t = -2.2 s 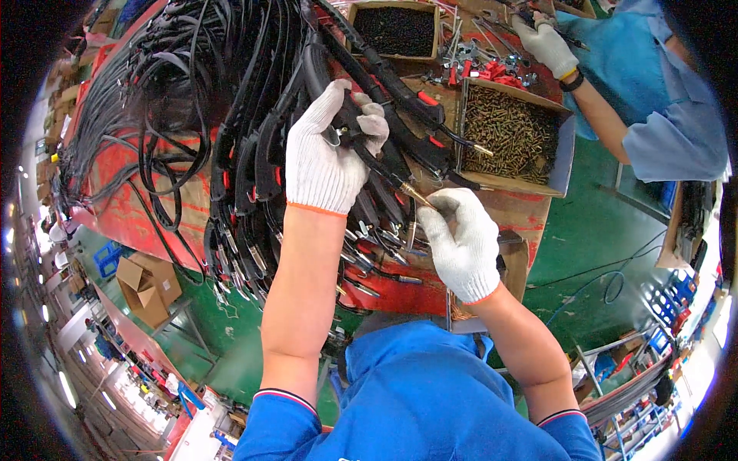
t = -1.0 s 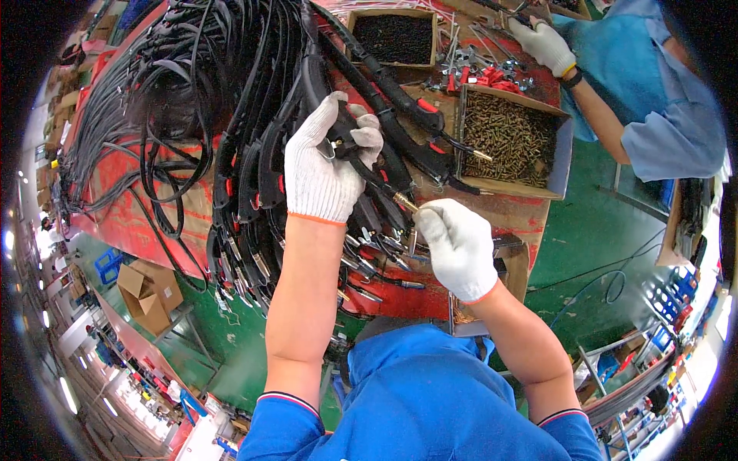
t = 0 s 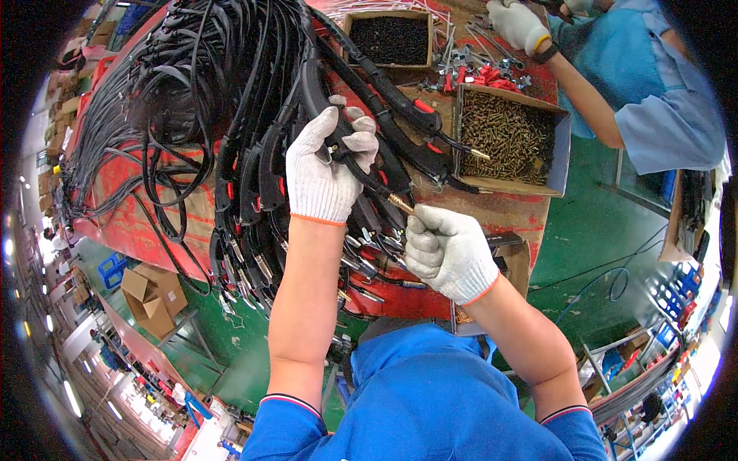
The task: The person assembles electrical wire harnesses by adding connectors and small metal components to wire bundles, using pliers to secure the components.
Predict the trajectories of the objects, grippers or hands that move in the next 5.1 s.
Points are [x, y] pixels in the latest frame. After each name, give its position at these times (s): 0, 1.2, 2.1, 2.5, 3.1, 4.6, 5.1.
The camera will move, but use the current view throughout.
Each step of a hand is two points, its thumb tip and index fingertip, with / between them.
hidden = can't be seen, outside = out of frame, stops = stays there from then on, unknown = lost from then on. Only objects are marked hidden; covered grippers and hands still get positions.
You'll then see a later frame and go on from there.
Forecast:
black welding torch with red trigger: [325, 118] [319, 117] [316, 122] [319, 121] [306, 122] [298, 122] [312, 123]
silver torch nozzle: hidden hidden hidden hidden [499, 270] [411, 228] [392, 212]
small copper contact tip: [411, 211] [408, 211] [402, 210] [391, 200] [372, 201] [388, 217] hidden
left hand: [331, 111]/[341, 100] [323, 109]/[337, 99] [320, 118]/[332, 104] [318, 116]/[335, 107] [306, 114]/[322, 116] [303, 112]/[318, 115] [324, 112]/[335, 112]
right hand: [422, 212]/[428, 228] [421, 211]/[426, 208] [442, 211]/[431, 232] [526, 282]/[528, 273] [504, 275]/[511, 265] [417, 237]/[417, 216] [398, 225]/[404, 203]

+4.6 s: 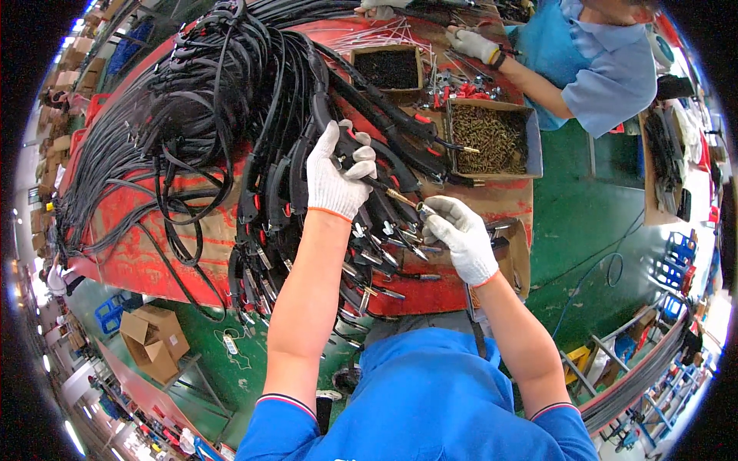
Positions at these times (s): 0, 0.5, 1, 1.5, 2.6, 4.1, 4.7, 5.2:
black welding torch with red trigger: [331, 130] [341, 133] [344, 137] [344, 139] [346, 133] [307, 168] [308, 168] hidden
black welding torch with red trigger: [398, 169] [398, 169] [398, 169] [398, 169] [398, 169] [398, 169] [384, 166] [377, 166]
silver torch nozzle: [428, 212] [411, 200] [413, 199] [405, 200] [399, 194] [365, 233] hidden hidden
left hand: [334, 122]/[347, 125] [351, 123]/[359, 123] [360, 128]/[358, 127] [365, 145]/[359, 132] [370, 139]/[362, 134] [358, 190]/[349, 187] [396, 137]/[368, 142] [376, 143]/[377, 145]
right hand: [435, 217]/[431, 203] [418, 209]/[420, 193] [414, 206]/[417, 193] [407, 193]/[407, 208] [398, 196]/[403, 195] [496, 232]/[486, 236] [509, 235]/[498, 238] [521, 243]/[511, 247]

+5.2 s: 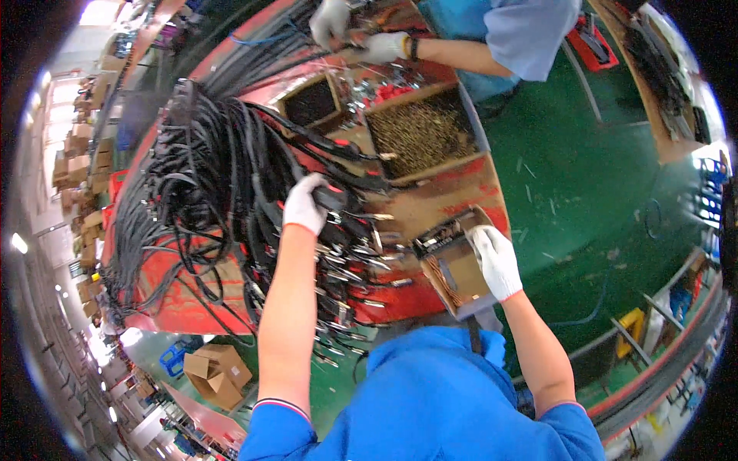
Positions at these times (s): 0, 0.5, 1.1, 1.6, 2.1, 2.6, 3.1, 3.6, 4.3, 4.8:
black welding torch with red trigger: [323, 196] [310, 202] [307, 210] [308, 210] [306, 204] [310, 199] stops
small copper contact tip: hidden hidden hidden hidden [422, 251] [388, 233] [380, 232] stops
left hand: [318, 175]/[322, 177] [306, 188]/[312, 187] [306, 192]/[310, 194] [307, 193]/[312, 194] [302, 189]/[310, 191] [308, 184]/[315, 186] stops
right hand: [481, 233]/[473, 239] [446, 271]/[453, 262] [437, 259]/[447, 259] [432, 259]/[444, 260] [429, 259]/[430, 255] [397, 236]/[398, 225] [391, 234]/[390, 223] [386, 235]/[385, 224] [388, 229]/[384, 223] [392, 223]/[391, 216]

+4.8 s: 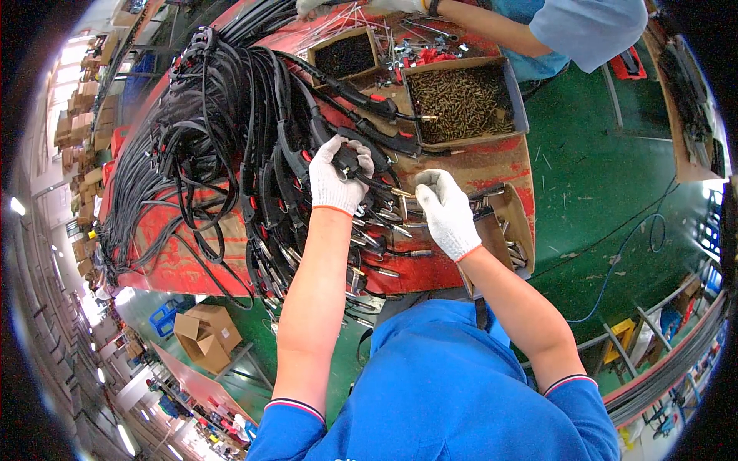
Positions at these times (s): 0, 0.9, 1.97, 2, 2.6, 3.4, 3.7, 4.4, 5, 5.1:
right hand: [426, 188]/[424, 181] [424, 191]/[422, 182] [423, 185]/[420, 172] [424, 183]/[423, 170] [427, 188]/[422, 174] [420, 191]/[417, 174] [421, 190]/[418, 175] [415, 195]/[408, 181] [417, 208]/[422, 201] [415, 206]/[422, 200]

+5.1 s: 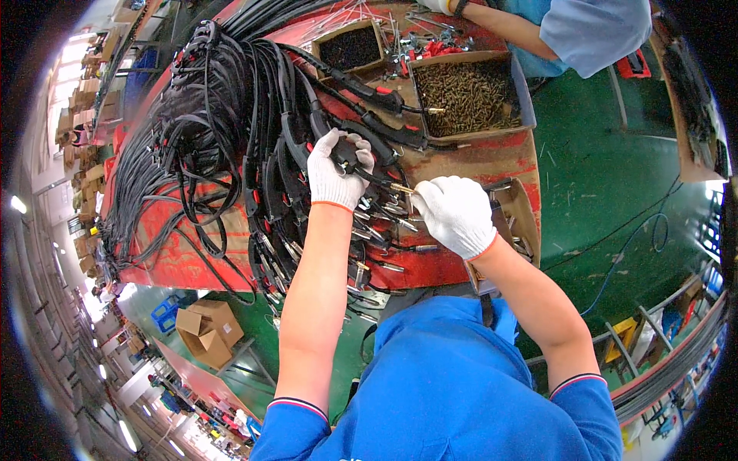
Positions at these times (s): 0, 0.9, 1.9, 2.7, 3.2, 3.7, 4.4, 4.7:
black welding torch with red trigger: [338, 148] [336, 149] [328, 153] [321, 159] [325, 155] [325, 156] [332, 146] [333, 143]
silver torch nozzle: hidden hidden hidden hidden hidden [510, 212] [453, 210] [435, 200]
small copper contact tip: [411, 192] [407, 197] [401, 203] [382, 204] [387, 202] [392, 201] [405, 197] [413, 190]
left hand: [339, 131]/[346, 135] [339, 130]/[345, 137] [326, 138]/[333, 139] [324, 143]/[332, 145] [323, 139]/[332, 142] [320, 139]/[334, 140] [333, 131]/[340, 133] [339, 126]/[346, 130]
right hand: [422, 200]/[428, 194] [418, 205]/[423, 198] [418, 198]/[413, 215] [394, 209]/[396, 209] [521, 214]/[524, 210] [511, 219]/[516, 211] [460, 211]/[453, 199] [439, 205]/[431, 193]

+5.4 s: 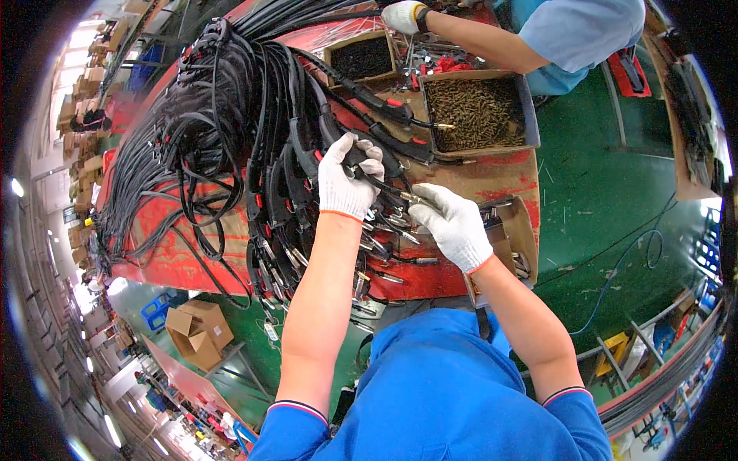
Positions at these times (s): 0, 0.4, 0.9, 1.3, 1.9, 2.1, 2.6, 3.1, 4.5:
black welding torch with red trigger: [345, 151] [345, 153] [342, 152] [346, 153] [340, 141] [340, 143] [322, 150] [302, 148] [305, 162]
silver torch nozzle: [420, 202] [413, 201] [406, 204] [405, 206] [409, 198] [404, 201] [381, 195] [332, 197] hidden
left hand: [353, 135]/[359, 142] [354, 139]/[358, 142] [365, 154]/[356, 143] [372, 159]/[361, 145] [369, 146]/[359, 136] [369, 150]/[360, 138] [323, 141]/[327, 130] [296, 143]/[314, 133] [344, 144]/[330, 139]
right hand: [419, 210]/[420, 193] [413, 210]/[418, 195] [408, 201]/[413, 207] [410, 192]/[413, 218] [404, 206]/[414, 196] [396, 205]/[408, 201] [445, 165]/[413, 198] [464, 195]/[436, 214] [476, 214]/[468, 219]

